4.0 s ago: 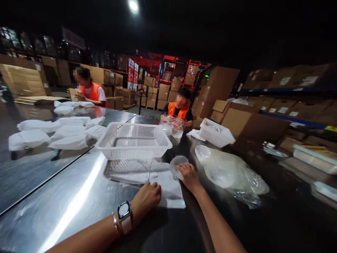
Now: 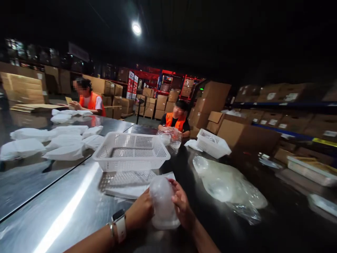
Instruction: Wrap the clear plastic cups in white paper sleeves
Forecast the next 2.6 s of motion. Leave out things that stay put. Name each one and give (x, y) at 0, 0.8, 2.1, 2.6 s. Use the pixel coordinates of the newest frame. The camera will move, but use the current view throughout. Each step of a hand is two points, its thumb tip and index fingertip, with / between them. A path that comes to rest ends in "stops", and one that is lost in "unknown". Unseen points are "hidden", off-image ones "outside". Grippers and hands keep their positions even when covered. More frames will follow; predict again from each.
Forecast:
white paper sleeve: (165, 213) (163, 185) (160, 188) (159, 196)
left hand: (157, 206)/(166, 209) (159, 198)/(158, 201) (157, 190)/(160, 187) (157, 187)/(160, 188)
right hand: (173, 196)/(169, 179) (166, 200)/(173, 176) (152, 204)/(155, 204) (167, 197)/(165, 182)

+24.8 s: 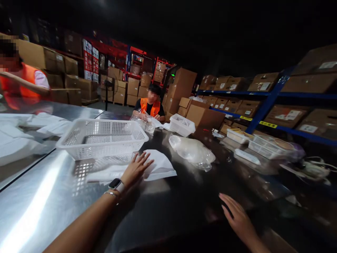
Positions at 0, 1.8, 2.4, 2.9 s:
right hand: (214, 197)/(209, 188) (171, 176)/(166, 179) (170, 172)/(165, 174) (167, 164)/(164, 160)

